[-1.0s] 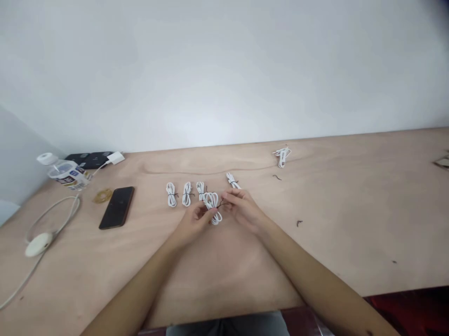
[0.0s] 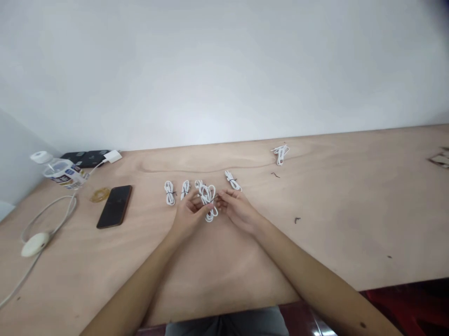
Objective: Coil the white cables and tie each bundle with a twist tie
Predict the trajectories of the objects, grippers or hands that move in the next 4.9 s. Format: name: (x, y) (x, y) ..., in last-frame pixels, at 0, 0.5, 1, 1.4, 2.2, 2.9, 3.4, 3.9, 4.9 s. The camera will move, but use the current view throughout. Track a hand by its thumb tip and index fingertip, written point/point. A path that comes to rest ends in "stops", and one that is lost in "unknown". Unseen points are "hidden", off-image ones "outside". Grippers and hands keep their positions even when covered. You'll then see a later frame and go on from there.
white cable: (210, 203) (226, 238) (214, 206) (209, 203) (218, 229) (215, 225) (213, 248) (249, 280) (251, 275)
black twist tie: (215, 203) (223, 204) (223, 192) stops
left hand: (215, 205)/(210, 193) (228, 246)/(224, 235) (217, 209)/(216, 199) (213, 203)/(212, 196) (196, 219)/(199, 213) (113, 232)/(109, 228) (104, 238)/(98, 233) (207, 226)/(206, 227) (227, 206)/(225, 204)
right hand: (220, 192)/(217, 197) (226, 189)/(225, 193) (228, 185)/(229, 188) (212, 202)/(212, 199) (240, 215)/(236, 208) (316, 207)/(312, 202) (310, 207)/(305, 206) (259, 217)/(253, 214) (244, 213)/(238, 215)

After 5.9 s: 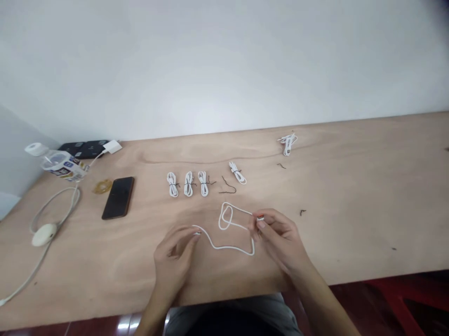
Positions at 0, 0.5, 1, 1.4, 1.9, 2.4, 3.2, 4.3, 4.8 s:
white cable: (237, 233) (238, 210) (238, 210) (238, 210) (238, 214) (236, 220) (239, 231) (232, 227) (220, 232)
left hand: (196, 236)/(199, 233) (215, 248)/(218, 248) (217, 254)/(220, 256) (218, 255)/(219, 256) (221, 252)/(218, 255) (206, 241)/(206, 239) (207, 251)/(211, 253) (152, 224)/(151, 237) (121, 220)/(119, 236)
right hand: (258, 223)/(252, 216) (229, 248)/(227, 246) (227, 254)/(224, 253) (225, 254)/(224, 252) (226, 252)/(225, 251) (247, 235)/(241, 230) (266, 233)/(263, 237) (302, 201)/(312, 218) (264, 236)/(269, 211)

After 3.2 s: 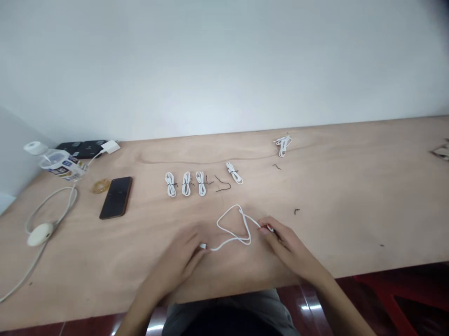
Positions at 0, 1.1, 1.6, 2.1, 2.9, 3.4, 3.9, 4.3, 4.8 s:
white cable: (235, 229) (229, 225) (217, 230) (245, 210) (259, 215) (239, 232) (242, 223) (240, 220) (239, 217)
left hand: (204, 249)/(208, 251) (150, 222)/(149, 236) (119, 219)/(117, 235) unknown
right hand: (261, 230)/(258, 234) (295, 200)/(305, 216) (259, 234)/(264, 209) (291, 201)/(284, 210) (270, 211)/(271, 219) (222, 240)/(228, 237) (230, 213)/(240, 223) (226, 214)/(224, 218) (236, 203)/(219, 205)

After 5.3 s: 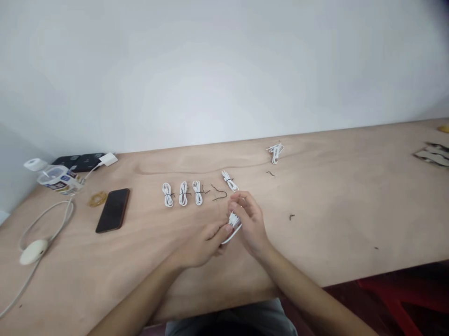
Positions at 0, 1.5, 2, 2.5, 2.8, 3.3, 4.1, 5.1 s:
white cable: (233, 225) (197, 191) (222, 206) (211, 197) (213, 198) (221, 197) (221, 204) (222, 199)
black twist tie: (220, 193) (225, 202) (223, 217) (211, 209) (209, 207) (211, 205) stops
left hand: (234, 226)/(230, 241) (198, 199)/(200, 209) (217, 214)/(223, 209) (212, 203)/(215, 213) (208, 204)/(211, 216) (216, 204)/(218, 210) (213, 208)/(214, 214) (209, 204)/(209, 210)
right hand: (232, 203)/(230, 203) (225, 192)/(226, 197) (214, 202)/(215, 206) (214, 205)/(210, 208) (211, 206)/(210, 206) (214, 202)/(213, 202) (218, 206)/(214, 205) (219, 203)/(218, 203)

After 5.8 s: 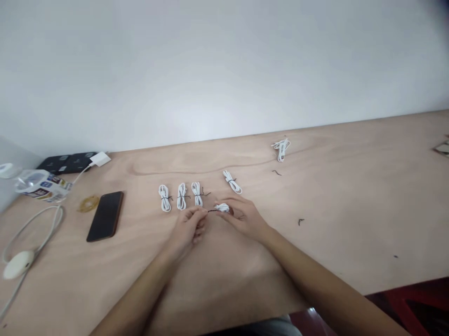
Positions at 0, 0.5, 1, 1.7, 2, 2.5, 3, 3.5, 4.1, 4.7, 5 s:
white cable: (222, 208) (223, 211) (219, 223) (210, 198) (207, 192) (211, 190) stops
black twist tie: (213, 210) (215, 215) (213, 219) (215, 202) (215, 196) (216, 187) stops
white cable: (232, 181) (232, 181) (232, 181) (232, 181) (232, 181) (229, 182) (202, 210) (208, 214) (204, 208) (205, 209) (207, 213)
black twist tie: (232, 180) (232, 180) (232, 180) hidden hidden hidden hidden (213, 214) (209, 206) (210, 208) (211, 211)
left hand: (209, 211)/(205, 219) (207, 223)/(210, 226) (211, 217)/(204, 227) (217, 234)/(214, 234) (214, 232)/(212, 237) (216, 232)/(214, 234) (208, 211)/(214, 206) (210, 215)/(212, 201) (206, 208)/(206, 200) (207, 211)/(209, 199) (212, 213)/(214, 203)
right hand: (220, 214)/(215, 206) (222, 211)/(218, 209) (225, 227)/(215, 220) (211, 186)/(207, 187) (209, 181)/(204, 179) (229, 187)/(228, 181) (208, 221)/(202, 202) (216, 210)/(215, 216) (213, 209)/(212, 211) (213, 210)/(214, 216) (215, 211)/(215, 215)

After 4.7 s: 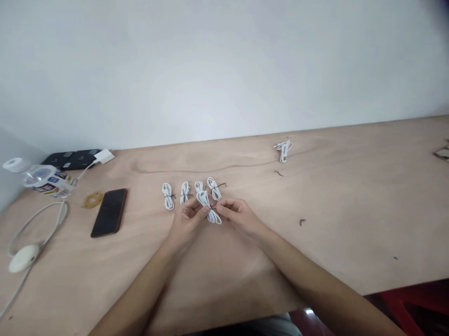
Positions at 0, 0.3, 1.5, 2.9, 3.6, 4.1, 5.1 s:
white cable: (209, 207) (211, 211) (220, 217) (215, 253) (220, 240) stops
black twist tie: (213, 206) (214, 209) (233, 210) (239, 218) stops
left hand: (211, 208)/(213, 198) (216, 211)/(217, 202) (220, 219)/(223, 210) (155, 230)/(158, 225) unknown
right hand: (217, 208)/(218, 214) (219, 210)/(219, 213) (235, 211)/(230, 212) (271, 245)/(269, 249) (370, 220)/(367, 222) (322, 254)/(326, 252) (227, 270)/(227, 269)

